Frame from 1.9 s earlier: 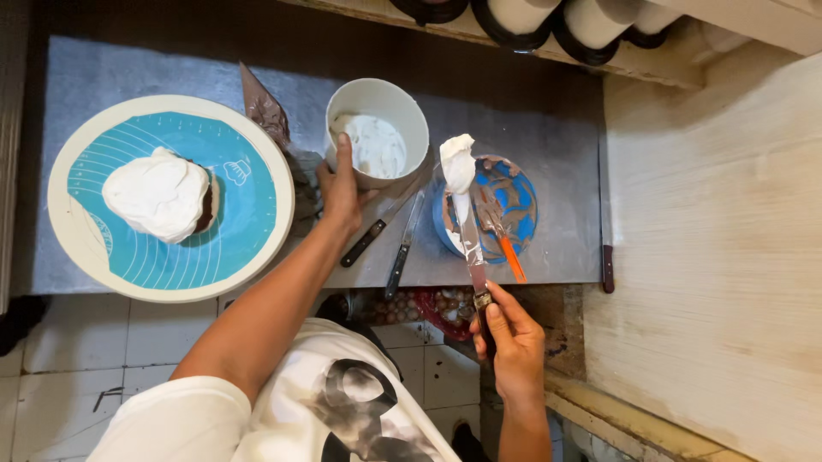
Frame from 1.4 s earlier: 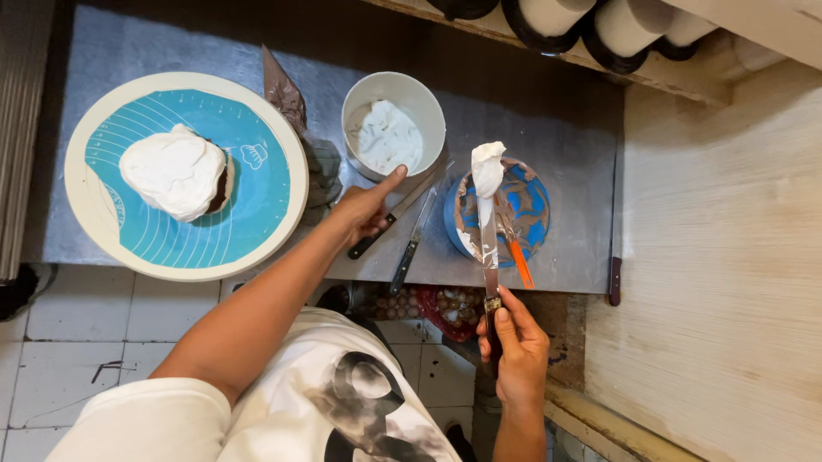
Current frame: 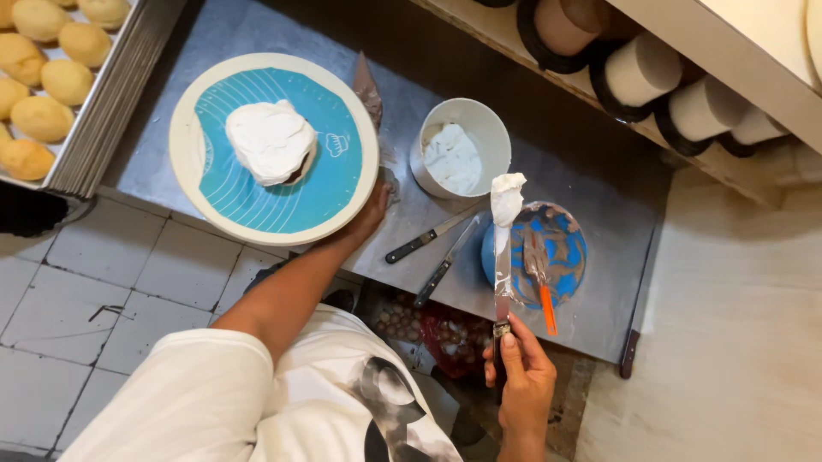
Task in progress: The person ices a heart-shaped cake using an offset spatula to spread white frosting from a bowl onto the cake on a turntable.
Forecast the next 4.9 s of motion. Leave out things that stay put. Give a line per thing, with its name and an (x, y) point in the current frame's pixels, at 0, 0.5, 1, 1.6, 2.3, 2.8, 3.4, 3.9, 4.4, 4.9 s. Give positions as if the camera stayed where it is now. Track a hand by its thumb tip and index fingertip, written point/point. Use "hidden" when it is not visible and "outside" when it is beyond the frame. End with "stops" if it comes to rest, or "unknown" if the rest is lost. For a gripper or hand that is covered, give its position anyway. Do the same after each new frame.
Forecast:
metal icing spatula with dark handle: (502, 285) (467, 262) (368, 206) (151, 113) (114, 113) (114, 113) (134, 118) (161, 111) (162, 109) (150, 112)
blue and white cake turntable: (274, 149) (295, 148) (261, 151) (242, 146) stops
heart-shaped white frosted cake: (271, 142) (299, 139) (275, 144) (263, 140) (261, 142) (260, 142) (262, 139) stops
left hand: (382, 187)/(377, 166) (381, 211)/(381, 209) (264, 272)/(284, 270) (172, 209)/(183, 217) (170, 206)/(180, 208) (164, 196)/(172, 197) (156, 183)/(164, 182) (155, 180)/(162, 180) (156, 177)/(164, 176) (150, 164)/(159, 164)
right hand: (507, 338)/(508, 315) (475, 317)/(477, 295) (394, 260)/(393, 252) (166, 121)/(145, 102) (105, 106)/(121, 113) (111, 99)/(111, 109) (133, 100)/(127, 107) (168, 86)/(152, 105) (167, 84)/(156, 105) (150, 95)/(153, 112)

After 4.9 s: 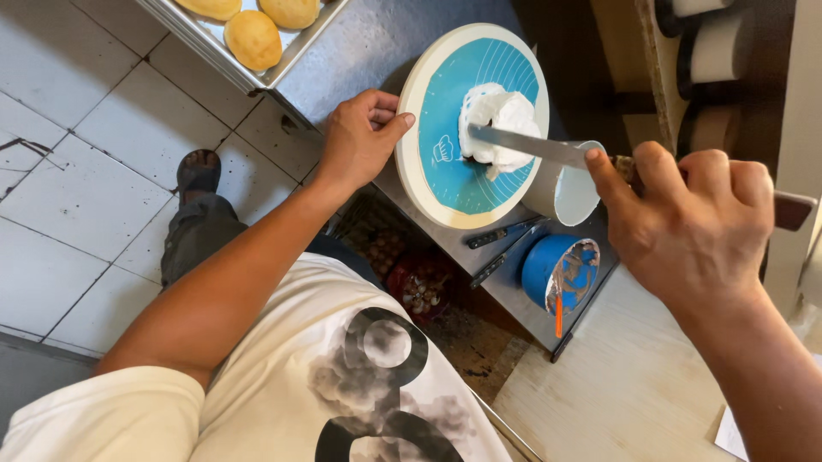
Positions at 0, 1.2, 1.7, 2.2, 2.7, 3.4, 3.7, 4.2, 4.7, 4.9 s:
metal icing spatula with dark handle: (593, 158) (583, 153) (577, 167) (577, 145) (565, 148) (561, 144) (556, 153) (566, 155) (552, 161) (552, 182)
heart-shaped white frosted cake: (502, 128) (503, 129) (502, 130) (501, 129) (495, 131) (493, 136) stops
left hand: (412, 116)/(405, 112) (408, 152)/(396, 147) (407, 125)/(398, 123) (413, 169)/(391, 165) (415, 181)/(394, 182) (409, 149)/(393, 152) (409, 163)/(390, 167) (411, 173)/(391, 177) (408, 140)/(391, 145) (409, 133)/(393, 139)
right hand: (620, 156)/(596, 160) (613, 144)/(590, 156) (595, 154)/(585, 167) (629, 139)/(585, 141) (581, 130)/(578, 145) (590, 135)/(572, 142) (576, 138)/(572, 152) (596, 167)/(591, 156) (571, 157)/(568, 170) (576, 168)/(564, 183)

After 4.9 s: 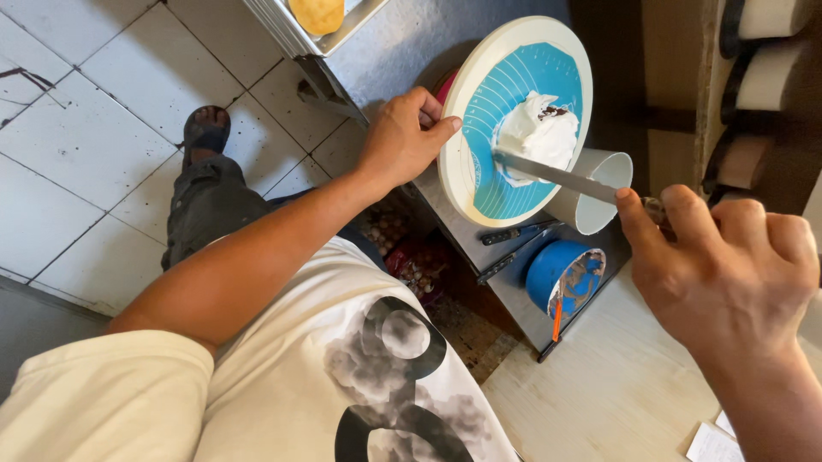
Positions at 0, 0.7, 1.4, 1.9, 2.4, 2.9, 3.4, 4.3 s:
metal icing spatula with dark handle: (616, 196) (640, 157) (635, 170) (643, 150) (680, 173) (660, 165) (638, 169) (660, 190)
left hand: (458, 122)/(439, 126) (454, 166)/(431, 169) (455, 162)/(432, 166) (457, 178)/(431, 180) (458, 171)/(432, 175) (458, 153)/(434, 157) (457, 168)/(432, 171) (465, 162)/(436, 164)
right hand: (646, 185)/(630, 198) (662, 164)/(660, 167) (661, 167)/(651, 171) (669, 152)/(666, 159) (708, 187)/(700, 186) (677, 172)/(662, 167) (657, 168)/(660, 170) (706, 204)/(685, 224)

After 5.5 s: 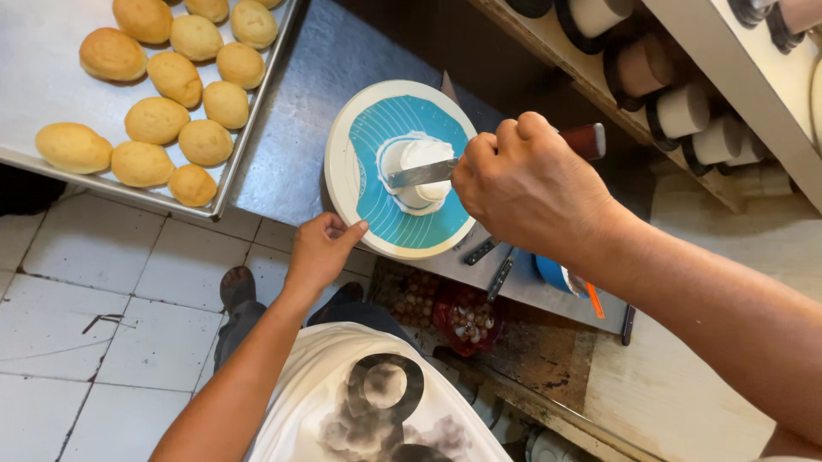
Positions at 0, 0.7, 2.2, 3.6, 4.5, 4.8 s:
metal icing spatula with dark handle: (462, 166) (457, 170) (543, 242) (617, 258) (472, 204) (452, 203)
left hand: (363, 222)/(348, 239) (355, 216)/(341, 228) (371, 278)/(370, 264) (658, 426)/(658, 441) (334, 189)/(340, 196) (336, 191)/(343, 198)
right hand: (497, 157)/(503, 185) (491, 162)/(496, 180) (553, 275)/(549, 264) (600, 291)/(592, 286) (496, 194)/(482, 199) (476, 191)/(465, 199)

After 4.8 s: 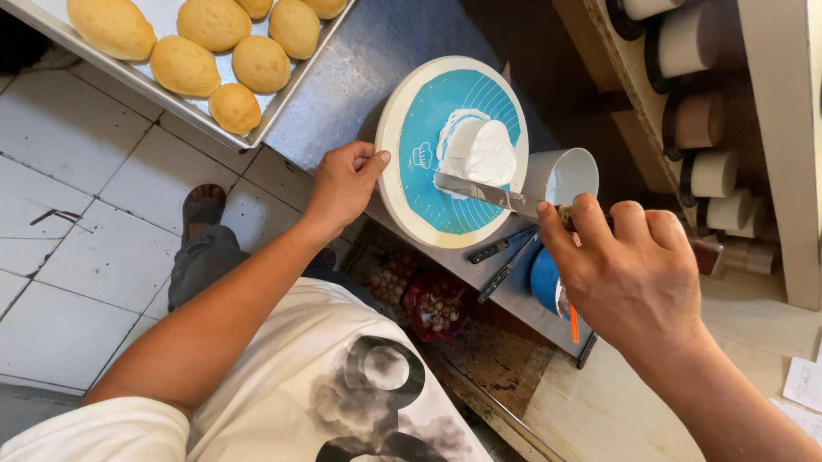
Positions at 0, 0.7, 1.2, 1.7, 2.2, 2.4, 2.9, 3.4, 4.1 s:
metal icing spatula with dark handle: (537, 208) (546, 169) (657, 242) (606, 270) (629, 262) (615, 241) (565, 197) (547, 159) (555, 159)
left hand: (386, 154)/(390, 164) (386, 168)/(383, 183) (387, 171)/(387, 175) (389, 170)/(388, 175) (385, 167)/(384, 180) (383, 163)/(382, 173) (383, 165)/(382, 177) (385, 168)/(384, 175) (387, 182)/(379, 183)
right hand: (567, 203)/(554, 209) (577, 164)/(562, 166) (677, 255)/(672, 268) (625, 285)/(621, 284) (670, 296)/(659, 278) (641, 249)/(640, 247) (592, 191)/(573, 196) (584, 150)/(550, 153) (560, 149)/(573, 161)

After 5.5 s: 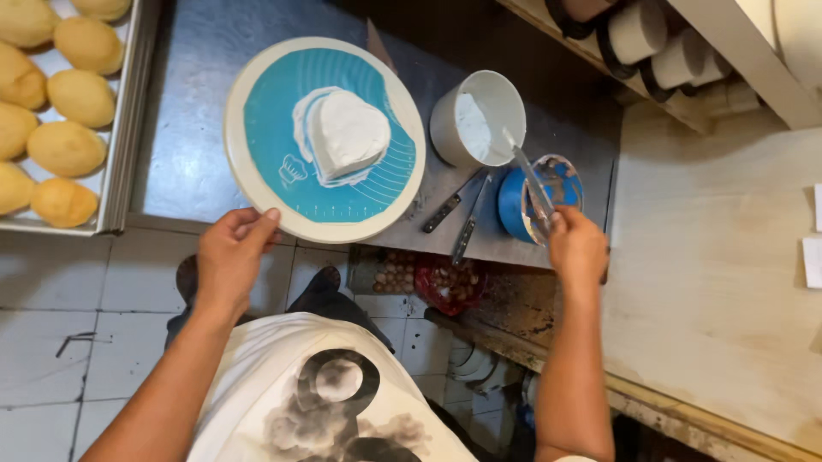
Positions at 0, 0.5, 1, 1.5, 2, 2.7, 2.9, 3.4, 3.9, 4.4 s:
metal icing spatula with dark handle: (538, 193) (487, 241) (442, 180) (419, 175) (456, 169) (457, 219) (425, 198) (394, 190) (512, 203) (459, 219)
left hand: (275, 215)/(267, 214) (294, 227)/(289, 231) (243, 155)/(233, 154) (243, 154)/(235, 153) (245, 165)/(237, 164) (241, 150)/(237, 154) (242, 153)/(235, 149) (247, 176)/(240, 171) (273, 207)/(263, 206) (254, 173)/(250, 179)
right hand: (557, 216)/(555, 211) (489, 284)/(493, 264) (459, 226)/(466, 212) (433, 213)/(441, 201) (473, 220)/(473, 208) (458, 268)/(465, 250) (436, 241)/(443, 226) (409, 229)/(416, 215) (520, 230)/(517, 223) (456, 267)/(464, 244)

